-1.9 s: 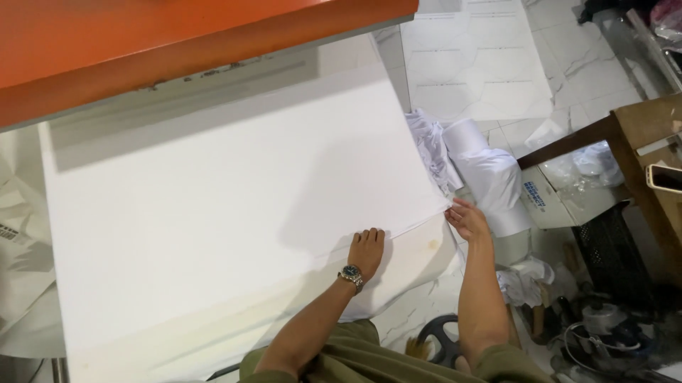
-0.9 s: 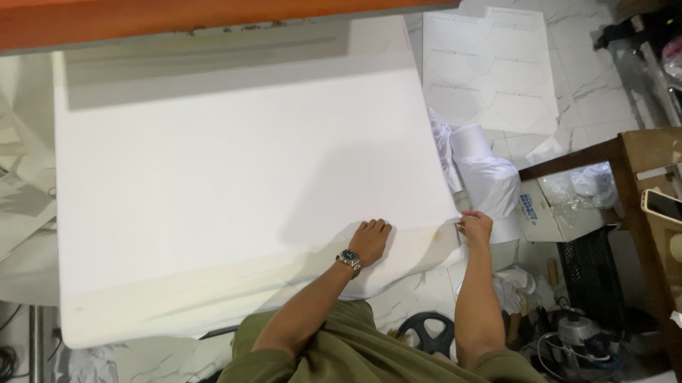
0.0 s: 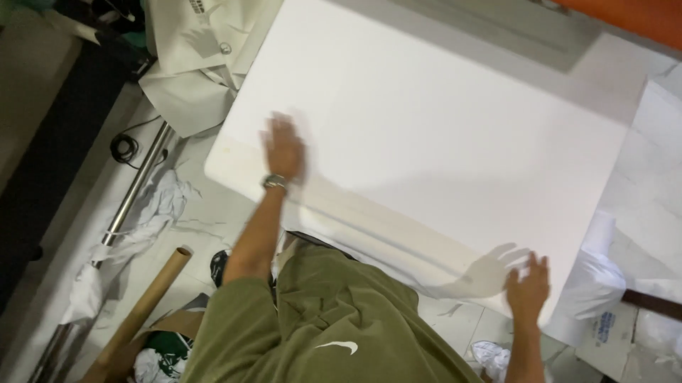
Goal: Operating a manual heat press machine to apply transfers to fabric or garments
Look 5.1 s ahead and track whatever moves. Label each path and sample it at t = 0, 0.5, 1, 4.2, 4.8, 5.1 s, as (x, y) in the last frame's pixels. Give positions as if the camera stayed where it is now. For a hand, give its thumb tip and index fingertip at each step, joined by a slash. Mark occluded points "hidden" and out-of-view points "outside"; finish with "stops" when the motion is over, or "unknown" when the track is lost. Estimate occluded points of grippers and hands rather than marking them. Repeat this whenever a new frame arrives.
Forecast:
printed transfer paper sheet: hidden outside outside (240, 173) (412, 186) (422, 185)
left hand: (303, 142)/(291, 119) (100, 133)/(98, 126) outside (159, 229)/(165, 222) (343, 234)/(366, 215) (343, 160)/(359, 155)
right hand: (519, 270)/(537, 254) (364, 211)/(366, 205) (220, 193)/(224, 186) (492, 323)/(484, 325) outside outside/(443, 381)

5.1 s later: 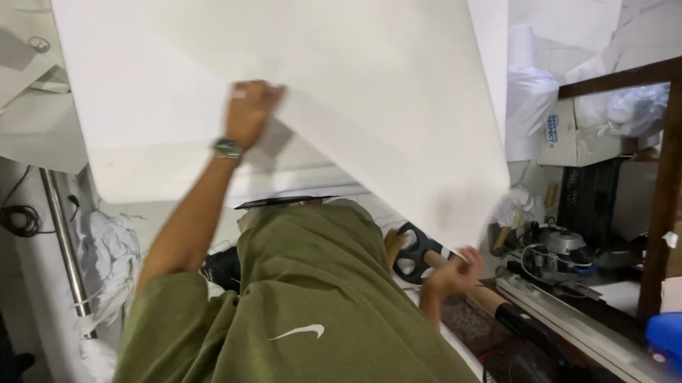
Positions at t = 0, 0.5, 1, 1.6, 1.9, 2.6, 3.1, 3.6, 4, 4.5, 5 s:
printed transfer paper sheet: (362, 85) (222, 70) (237, 52) (237, 28) (237, 21) (246, 31) (246, 38) (243, 32) (240, 34) (239, 33) (244, 35)
left hand: (269, 101)/(282, 87) (178, 175)/(184, 152) (135, 99)/(112, 76) (126, 51)/(101, 29) (127, 49)/(100, 27) (135, 61)/(118, 50) (153, 122)/(150, 117) (122, 137)/(102, 131) (132, 143)/(104, 130) (136, 145)/(127, 127) (132, 142)/(127, 132)
right hand: (462, 253)/(460, 250) (415, 157)/(405, 147) (363, 94)/(363, 80) (343, 45)/(347, 21) (343, 41)/(347, 17) (346, 50)/(355, 37) (354, 127)/(355, 115) (402, 133)/(408, 124) (404, 131)/(413, 124) (378, 127)/(377, 122) (386, 126)/(390, 119)

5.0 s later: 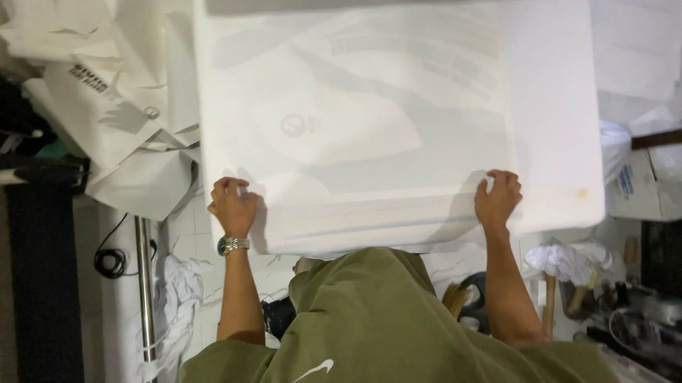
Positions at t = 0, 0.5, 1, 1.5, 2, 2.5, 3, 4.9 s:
printed transfer paper sheet: (357, 104) (356, 104) (353, 102) (350, 100) (353, 104) (354, 132) stops
white padded sliding press platen: (389, 218) (389, 218) (389, 218) (389, 218) (389, 218) (389, 218) (389, 218) (391, 56)
left hand: (249, 197)/(246, 188) (233, 176)/(208, 164) (228, 175)/(201, 167) (228, 175)/(200, 166) (230, 178)/(227, 172) (347, 209)/(353, 196) (326, 205)/(325, 198) unknown
right hand: (484, 181)/(488, 176) (484, 181)/(488, 174) (480, 182)/(483, 172) (478, 182)/(482, 170) (500, 184)/(499, 179) (430, 193)/(425, 191) (423, 199)/(419, 188) (444, 109)/(430, 110)

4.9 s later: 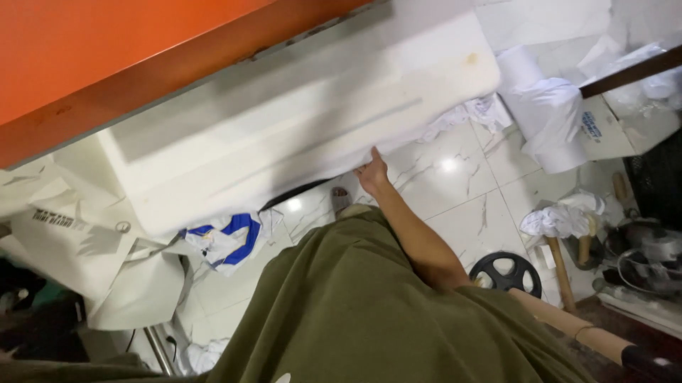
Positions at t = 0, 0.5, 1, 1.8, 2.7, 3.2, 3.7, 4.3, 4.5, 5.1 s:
white padded sliding press platen: (304, 122) (310, 105) (320, 123) (313, 146) stops
orange heat press lid with lever handle: hidden hidden hidden outside (257, 7) outside outside outside outside outside
right hand: (374, 149)/(363, 150) (348, 126)/(354, 117) (349, 131)/(356, 130) (331, 96)/(327, 81) (330, 131)/(329, 100) (330, 131)/(328, 99) (327, 133)/(326, 101) (317, 111)/(307, 58) (318, 112)/(311, 55) (321, 102)/(318, 50)

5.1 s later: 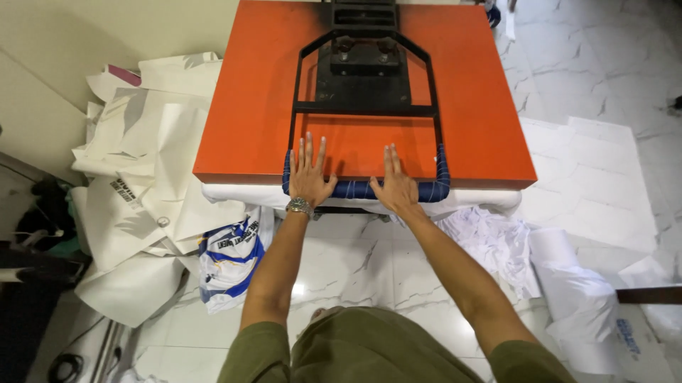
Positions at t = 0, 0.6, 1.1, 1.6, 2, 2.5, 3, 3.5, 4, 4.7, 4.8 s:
left hand: (334, 174)/(326, 138) (334, 176)/(326, 141) (340, 179)/(329, 171) (337, 176)/(331, 169) (338, 177)/(327, 177) (337, 178)/(325, 185) stops
right hand: (372, 179)/(385, 146) (372, 178)/(387, 149) (370, 179)/(381, 173) (371, 178)/(380, 177) (372, 180)/(381, 189) stops

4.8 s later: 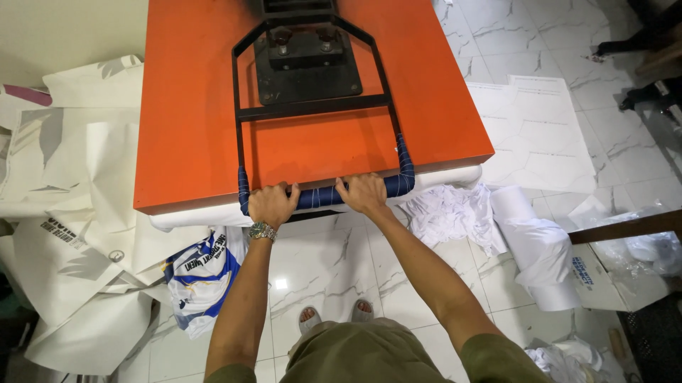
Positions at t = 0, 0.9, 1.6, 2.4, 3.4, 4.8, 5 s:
right hand: (336, 180)/(345, 185) (336, 180)/(346, 186) (337, 178)/(346, 185) (336, 178)/(347, 186) (329, 205)/(346, 185) stops

